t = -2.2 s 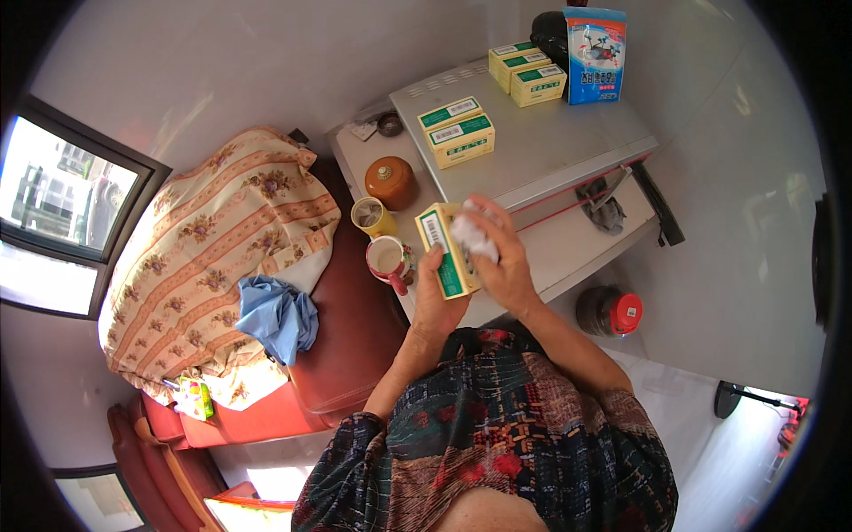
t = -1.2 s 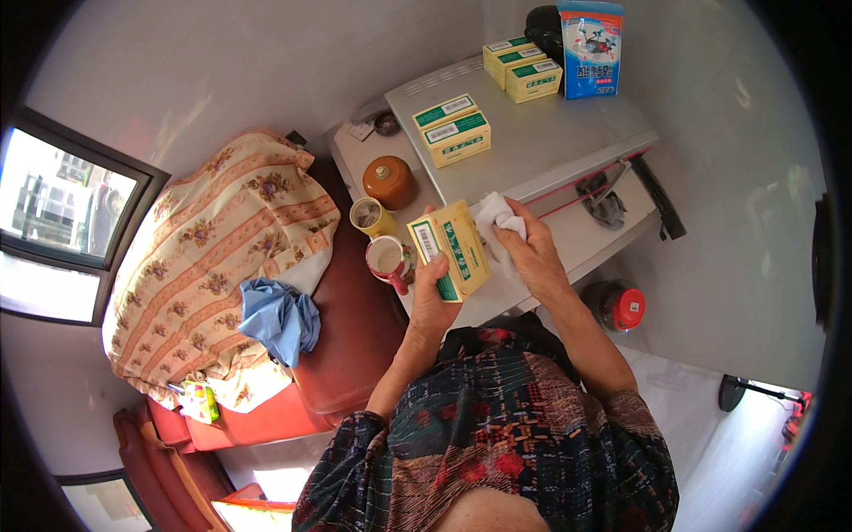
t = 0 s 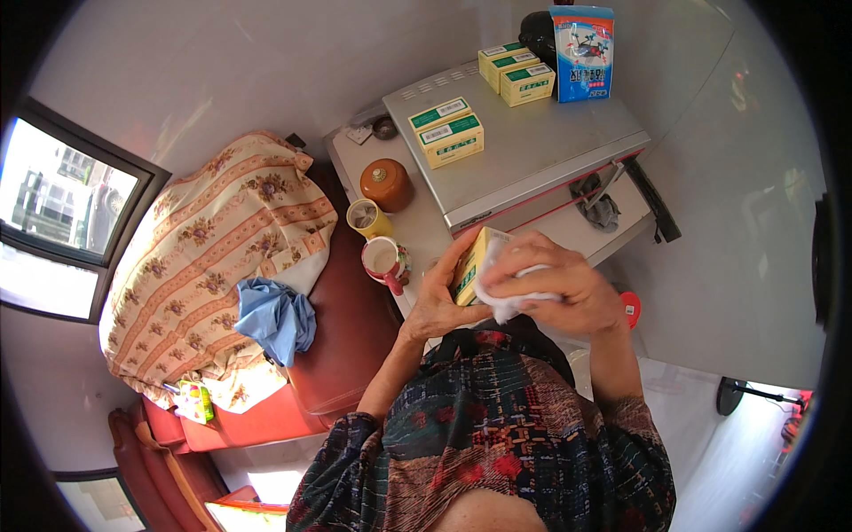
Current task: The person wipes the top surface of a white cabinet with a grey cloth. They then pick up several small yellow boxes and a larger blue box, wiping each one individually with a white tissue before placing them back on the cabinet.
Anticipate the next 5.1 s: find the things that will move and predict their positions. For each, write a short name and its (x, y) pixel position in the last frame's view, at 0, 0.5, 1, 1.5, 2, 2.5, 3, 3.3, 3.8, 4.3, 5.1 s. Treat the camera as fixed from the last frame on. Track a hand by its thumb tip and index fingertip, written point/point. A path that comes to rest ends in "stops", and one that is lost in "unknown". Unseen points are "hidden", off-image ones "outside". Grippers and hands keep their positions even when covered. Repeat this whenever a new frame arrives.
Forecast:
small yellow and green box: (477, 267) (475, 267) (463, 264) (469, 268) (437, 244) (454, 249) (455, 259) (466, 265) (458, 268) (433, 240) (409, 241)
white tissue: (510, 282) (516, 258) (471, 239) (492, 228) (492, 261) (499, 272) (470, 267) (459, 210) (443, 225) (438, 261) (435, 234)
left hand: (498, 311)/(479, 229) (493, 297)/(468, 223) (477, 274)/(452, 220) (478, 271)/(463, 220) (415, 236)/(443, 218) (430, 237)/(439, 215) (427, 239)/(436, 222) (424, 240)/(444, 223) (393, 245)/(443, 217) (407, 232)/(412, 222) (371, 234)/(407, 214)
right hand: (529, 308)/(505, 294) (534, 270)/(511, 250) (495, 289)/(479, 262) (499, 256)/(485, 219) (494, 283)/(482, 248) (499, 276)/(493, 243) (486, 302)/(460, 284) (468, 258)/(455, 239) (451, 274)/(437, 257) (450, 308)/(436, 293) (447, 277)/(428, 250)

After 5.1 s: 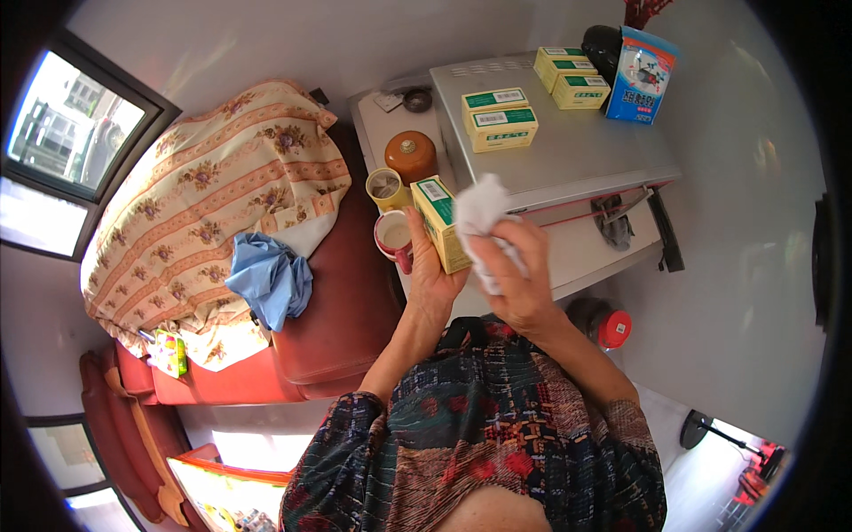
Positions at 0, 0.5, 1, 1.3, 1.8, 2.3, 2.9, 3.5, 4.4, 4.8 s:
small yellow and green box: (443, 223) (438, 225) (446, 229) (442, 223) (467, 238) (465, 243) (503, 318) (481, 263) (458, 223) (484, 239)
white tissue: (483, 223) (484, 260) (488, 227) (479, 237) (504, 238) (531, 286) (509, 273) (549, 252) (529, 262) (534, 262)
left hand: (404, 208)/(446, 194) (400, 212)/(438, 208) (413, 213)/(453, 201) (411, 211)/(453, 203) (446, 220)/(475, 212) (443, 222)/(466, 209) (512, 319)/(499, 236) (474, 246)/(473, 218) (430, 216)/(432, 210) (454, 228)/(439, 205)
right hand: (484, 269)/(479, 239) (494, 294)/(481, 268) (489, 269)/(487, 234) (477, 284)/(461, 259) (500, 261)/(499, 220) (533, 279)/(525, 265) (514, 276)/(494, 268) (556, 246)/(549, 228) (519, 272)/(523, 245) (506, 257)/(509, 206)

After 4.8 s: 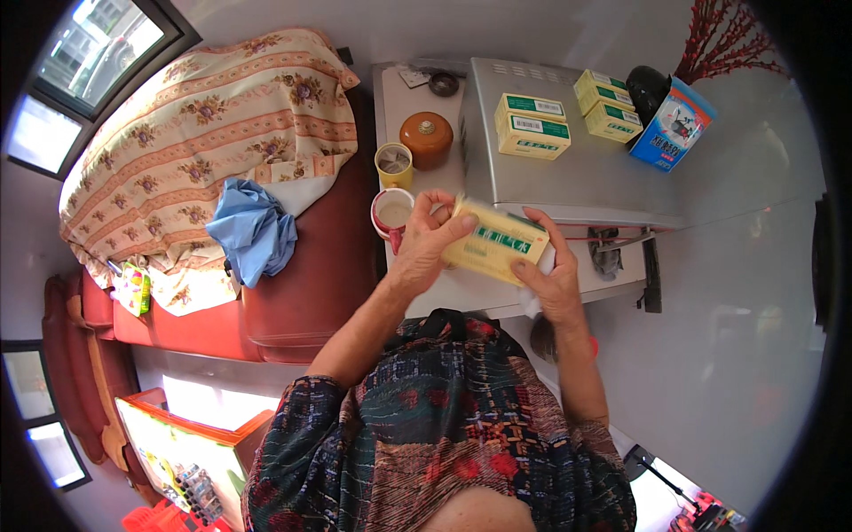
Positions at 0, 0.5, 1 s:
small yellow and green box: (495, 242) (485, 223) (454, 206)
white tissue: (539, 275) (543, 204) (495, 210)
left hand: (469, 224)/(455, 196) (475, 220)/(479, 202) (441, 204)/(457, 200)
right hand: (513, 265)/(525, 214) (549, 209)/(551, 172) (472, 271)/(485, 223)

